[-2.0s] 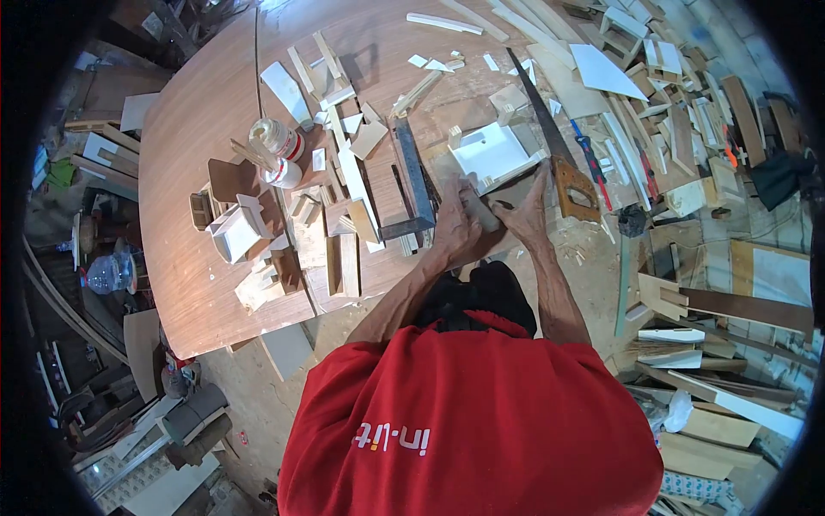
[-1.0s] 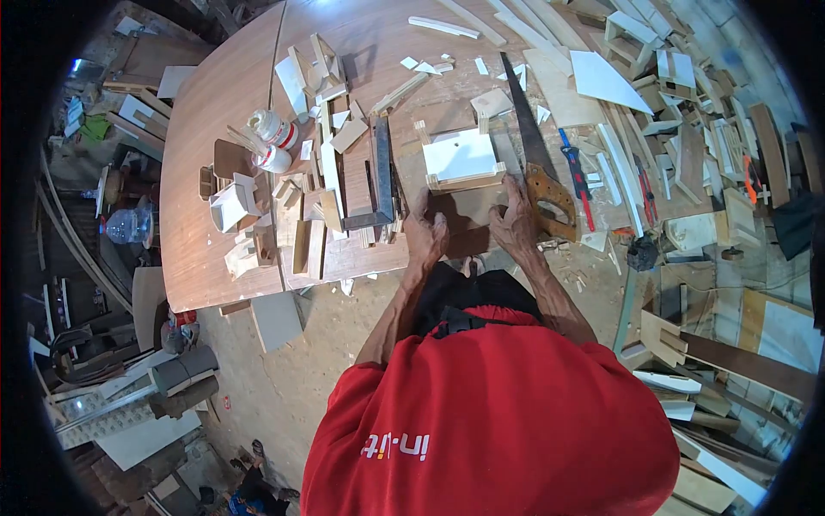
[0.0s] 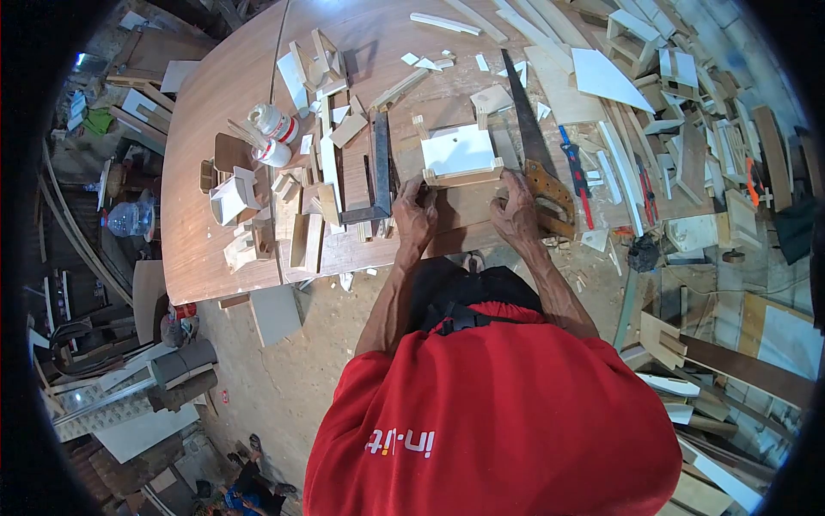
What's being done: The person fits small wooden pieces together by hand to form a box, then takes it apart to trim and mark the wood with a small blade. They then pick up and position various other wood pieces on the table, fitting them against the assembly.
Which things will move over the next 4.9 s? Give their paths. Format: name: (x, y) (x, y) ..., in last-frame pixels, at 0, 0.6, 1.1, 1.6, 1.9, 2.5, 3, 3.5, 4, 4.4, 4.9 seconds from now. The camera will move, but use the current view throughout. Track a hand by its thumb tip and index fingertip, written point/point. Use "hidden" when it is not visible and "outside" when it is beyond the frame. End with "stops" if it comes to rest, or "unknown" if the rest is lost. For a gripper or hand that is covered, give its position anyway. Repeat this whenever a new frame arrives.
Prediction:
left hand: (434, 190)/(427, 176) (429, 200)/(424, 177) (413, 176)/(416, 171) (416, 178)/(422, 165) (416, 176)/(420, 164) (411, 173)/(413, 163) (416, 167)/(421, 157) (416, 156)/(423, 147) (410, 155)/(419, 140) (406, 150)/(408, 134) (410, 129)/(418, 124)
right hand: (498, 200)/(502, 171) (501, 193)/(502, 174) (517, 157)/(511, 151) (507, 160)/(499, 155) (506, 159)/(497, 155) (500, 162)/(494, 160) (493, 164)/(497, 146) (494, 159)/(492, 146) (498, 159)/(487, 146) (492, 163)/(478, 165) (491, 171)/(458, 188)

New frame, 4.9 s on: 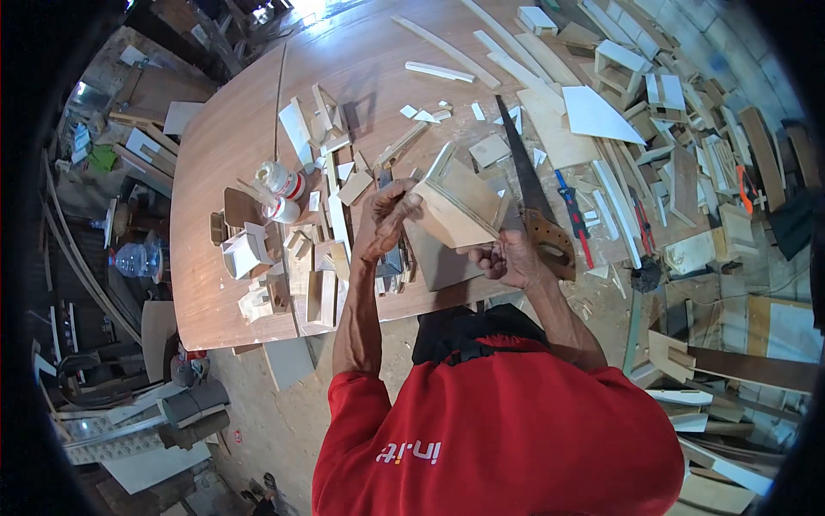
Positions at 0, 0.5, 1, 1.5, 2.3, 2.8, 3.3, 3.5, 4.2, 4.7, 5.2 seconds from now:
small wooden box assembly with white panel: (455, 204) (446, 208) (456, 217) (457, 220) (464, 222) (458, 220) (462, 220) (458, 220) (460, 197) stops
small dark marking blade: hidden hidden hidden hidden hidden hidden hidden (522, 258) (528, 232) (518, 220) (519, 221)
left hand: (417, 197)/(424, 190) (438, 165)/(434, 166) (464, 180)/(455, 178) (462, 168)/(460, 165) (467, 178)/(466, 177) (467, 185)/(465, 181) (468, 180)/(462, 178) (464, 180)/(458, 182) (421, 178)/(430, 185) (414, 202)/(412, 199) (435, 203)/(413, 172)
right hand: (494, 228)/(464, 247) (482, 251)/(459, 267) (504, 266)/(489, 275) (495, 280)/(482, 284) (497, 263)/(493, 264) (489, 228)/(485, 197) (516, 243)/(511, 228) (517, 255)/(511, 244) (520, 227)/(515, 217) (509, 215)/(510, 206) (511, 216)/(510, 206)

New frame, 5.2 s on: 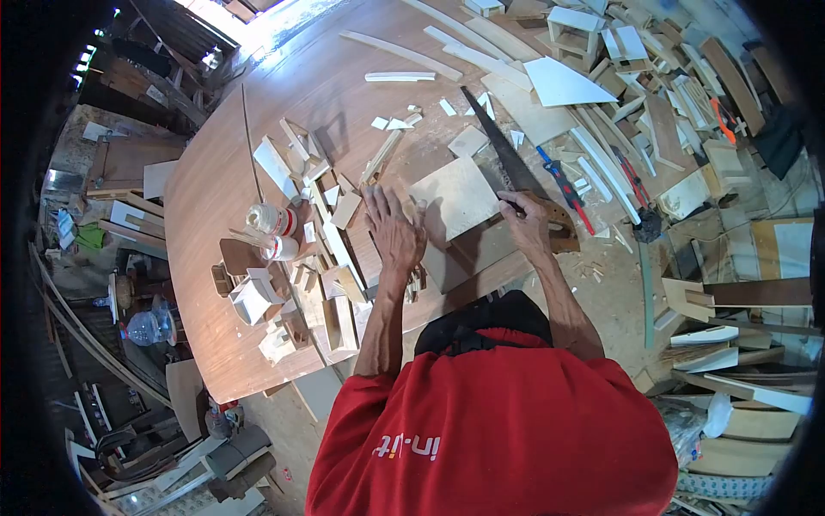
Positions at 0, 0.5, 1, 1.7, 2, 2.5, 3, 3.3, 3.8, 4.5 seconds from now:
white trapezoid panel: (563, 84) (563, 84) (563, 84) (563, 84) (565, 83) (526, 83) (509, 81) stops
small dark marking blade: (513, 206) (515, 208) (530, 211) hidden hidden hidden hidden hidden hidden hidden
left hand: (427, 208)/(399, 183) (416, 191)/(392, 170) (448, 207)/(451, 194) (538, 176)/(532, 186) (538, 180)/(533, 202) (534, 182)/(532, 190) (538, 179)/(533, 191) (543, 178)/(538, 192) (536, 188)/(540, 190) (546, 194)/(525, 175)
right hand: (504, 204)/(501, 193) (503, 205)/(501, 194) (517, 201)/(513, 199) (571, 130)/(562, 139) (572, 104)/(571, 98) (529, 111)/(524, 100) (532, 100)/(530, 108) (575, 111)/(578, 107) (577, 111)/(575, 100) (557, 100)/(557, 102)

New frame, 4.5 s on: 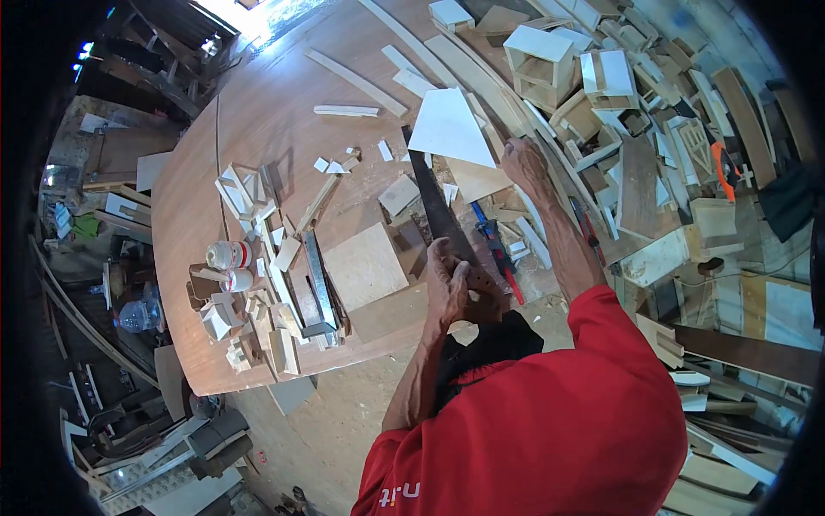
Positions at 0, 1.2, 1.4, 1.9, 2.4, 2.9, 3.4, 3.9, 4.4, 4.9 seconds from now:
long thin wooden strip: (528, 126) (530, 119) (527, 118) (525, 109) (523, 114) hidden hidden hidden hidden hidden
left hand: (465, 265)/(448, 241) (464, 247)/(452, 219) (473, 248)/(458, 225) (468, 245)/(449, 227) (471, 254)/(461, 230) (485, 261)/(471, 234) (486, 265)/(486, 247) (432, 243)/(413, 217) (381, 246)/(366, 230) (382, 243)/(370, 227)
right hand: (508, 144)/(510, 145) (502, 141)/(507, 133) (498, 146)/(504, 138) (508, 149)/(517, 138) (503, 146)/(512, 130) (503, 140)/(508, 132) (502, 131)/(505, 122) (502, 134)/(505, 122) (488, 116)/(496, 108) (462, 157)/(474, 135)

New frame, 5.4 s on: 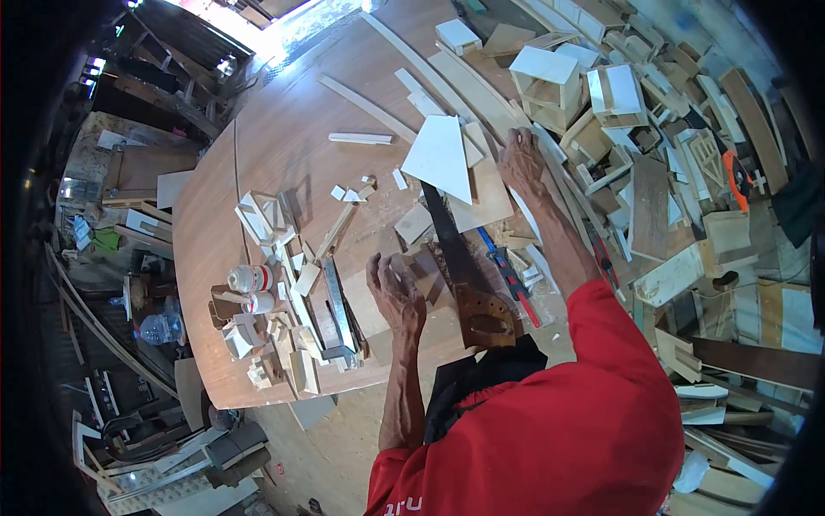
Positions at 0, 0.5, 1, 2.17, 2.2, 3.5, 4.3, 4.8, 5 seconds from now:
long plywood plank: (482, 102) (481, 100) (489, 103) (358, 238) (355, 242) (307, 302) stops
left hand: (402, 271)/(390, 257) (401, 275)/(388, 259) (401, 275)/(390, 259) (403, 252)/(397, 211) (398, 247)/(393, 207) (332, 292)/(322, 282) stops
right hand: (504, 148)/(512, 134) (513, 144)/(510, 126) (514, 130)/(515, 119) (435, 274)/(432, 265) (433, 280)/(431, 270) (396, 264)/(390, 238) (397, 265)/(386, 246) (403, 266)/(395, 247) (406, 276)/(404, 249)

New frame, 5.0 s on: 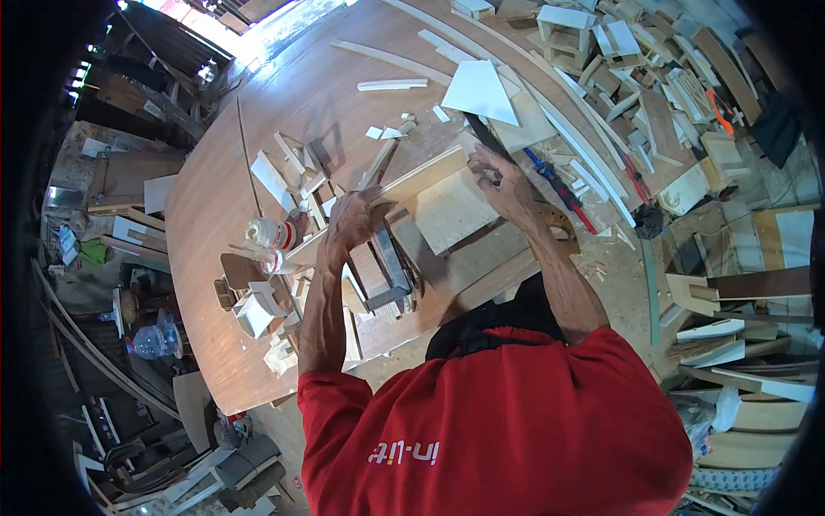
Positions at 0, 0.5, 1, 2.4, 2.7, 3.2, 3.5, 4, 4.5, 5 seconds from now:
long plywood plank: (378, 203) (378, 201) (380, 201) (413, 134) (453, 110) (472, 113) (483, 107) (575, 117) (559, 105) (562, 106)
left hand: (389, 207)/(387, 201) (389, 208)/(385, 202) (387, 211)/(388, 197) (440, 148)/(451, 141) (476, 129)/(488, 106) (492, 133)/(502, 102) (502, 129)/(513, 97) (412, 136)/(398, 115) (373, 191)/(370, 185) (386, 195)/(376, 188)
right hand: (480, 177)/(475, 150) (481, 192)/(483, 149) (481, 193)/(480, 154) (491, 176)/(490, 159) (516, 169)/(517, 156) (528, 170)/(529, 160) (534, 166)/(534, 156) (572, 148)/(584, 132) (577, 150)/(596, 135) (549, 129)/(561, 116)

